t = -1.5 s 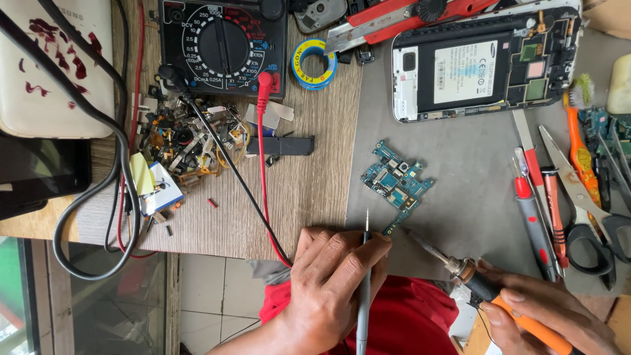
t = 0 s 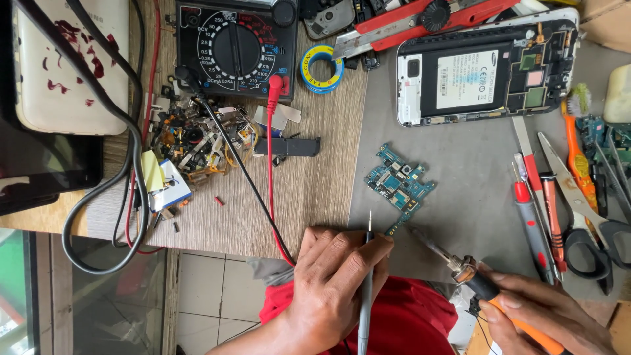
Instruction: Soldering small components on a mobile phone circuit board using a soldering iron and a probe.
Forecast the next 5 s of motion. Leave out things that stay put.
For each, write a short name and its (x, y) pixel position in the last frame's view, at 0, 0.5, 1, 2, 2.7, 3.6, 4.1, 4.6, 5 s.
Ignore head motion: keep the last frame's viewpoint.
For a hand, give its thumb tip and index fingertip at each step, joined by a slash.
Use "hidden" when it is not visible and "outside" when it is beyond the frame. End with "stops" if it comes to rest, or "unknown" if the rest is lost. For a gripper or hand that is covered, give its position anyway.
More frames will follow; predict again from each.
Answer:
right hand: (490, 331)/(492, 291) (489, 316)/(496, 290) (490, 310)/(499, 289) (488, 309)/(497, 288) (490, 328)/(495, 295) (493, 325)/(494, 293) (493, 310)/(503, 289) (488, 308)/(498, 290) (493, 308)/(506, 290)

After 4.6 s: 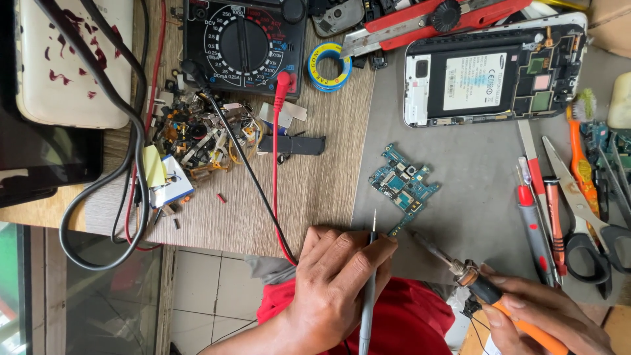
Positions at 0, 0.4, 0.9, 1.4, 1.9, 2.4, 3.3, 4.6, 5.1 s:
orange-handled soldering iron: (485, 290) (490, 292) (493, 289) (519, 283) outside outside hidden outside outside
gray needle-tip probe: (369, 292) (370, 292) (370, 291) (366, 299) (357, 302) (370, 267) (353, 254) (366, 290) (367, 273)
left hand: (383, 245)/(393, 246) (383, 245)/(392, 246) (384, 246)/(393, 245) (384, 246)/(390, 251) (406, 273)/(392, 255) (423, 237)/(404, 221) (378, 231)/(394, 217) (412, 253)/(420, 226) (411, 241)/(417, 205)
right hand: (490, 310)/(501, 293) (495, 310)/(509, 293) (497, 308)/(515, 295) (545, 293)/(503, 273) outside outside outside outside outside

